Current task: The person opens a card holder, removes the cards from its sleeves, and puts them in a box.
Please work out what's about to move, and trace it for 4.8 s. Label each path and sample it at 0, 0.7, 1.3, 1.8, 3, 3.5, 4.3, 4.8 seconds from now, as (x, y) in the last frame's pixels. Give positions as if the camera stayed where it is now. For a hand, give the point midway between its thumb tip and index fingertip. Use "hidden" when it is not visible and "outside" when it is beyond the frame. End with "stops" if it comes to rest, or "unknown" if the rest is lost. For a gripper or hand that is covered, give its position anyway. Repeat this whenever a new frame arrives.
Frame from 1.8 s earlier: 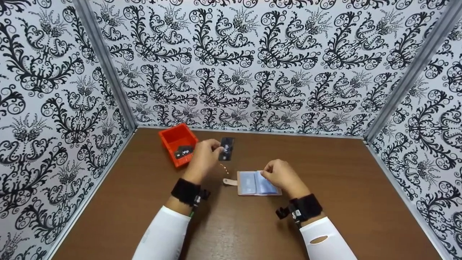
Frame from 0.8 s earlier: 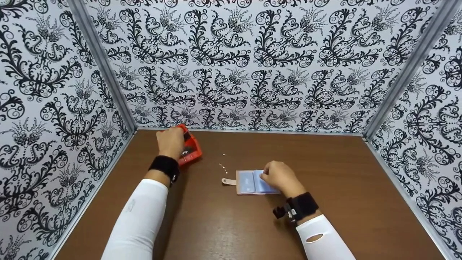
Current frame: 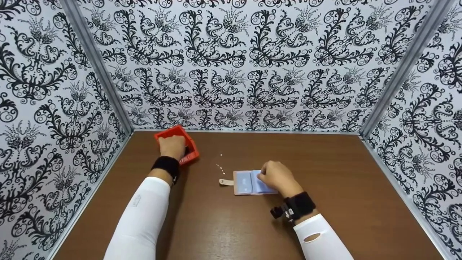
left hand: (182, 146) (195, 149) (236, 175) (238, 185) (240, 191) stops
right hand: (261, 178) (261, 178) (261, 179) (261, 179) (261, 178) (252, 180) (252, 186) (258, 176)

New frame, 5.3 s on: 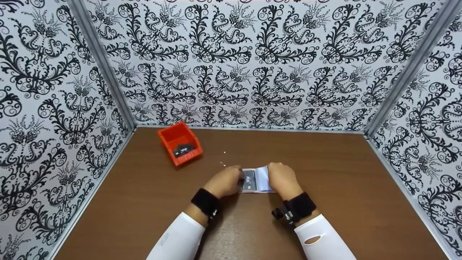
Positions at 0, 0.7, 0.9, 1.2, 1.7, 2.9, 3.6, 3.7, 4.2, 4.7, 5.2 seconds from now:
black VIP card: (248, 181) (248, 181) (248, 181) (248, 181) (251, 181) (256, 179) (265, 172) (263, 169) (253, 162) (250, 162) (246, 159)
left hand: (241, 190) (241, 190) (241, 190) (243, 187) (244, 189) (248, 192) (244, 188) (244, 182) (249, 161) (249, 163) (244, 159)
right hand: (274, 177) (259, 177) (258, 180) (260, 180) (262, 181) (261, 178) (270, 172) (269, 170) (259, 164) stops

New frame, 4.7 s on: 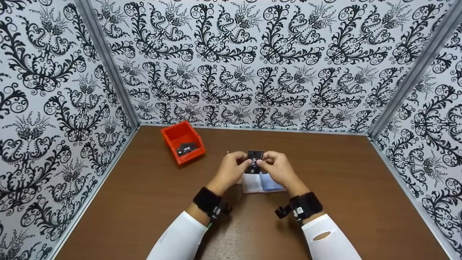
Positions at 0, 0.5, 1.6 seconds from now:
black VIP card: (253, 162) (249, 159) (190, 127)
left hand: (253, 163) (247, 159) (185, 135)
right hand: (260, 164) (259, 165) (268, 176)

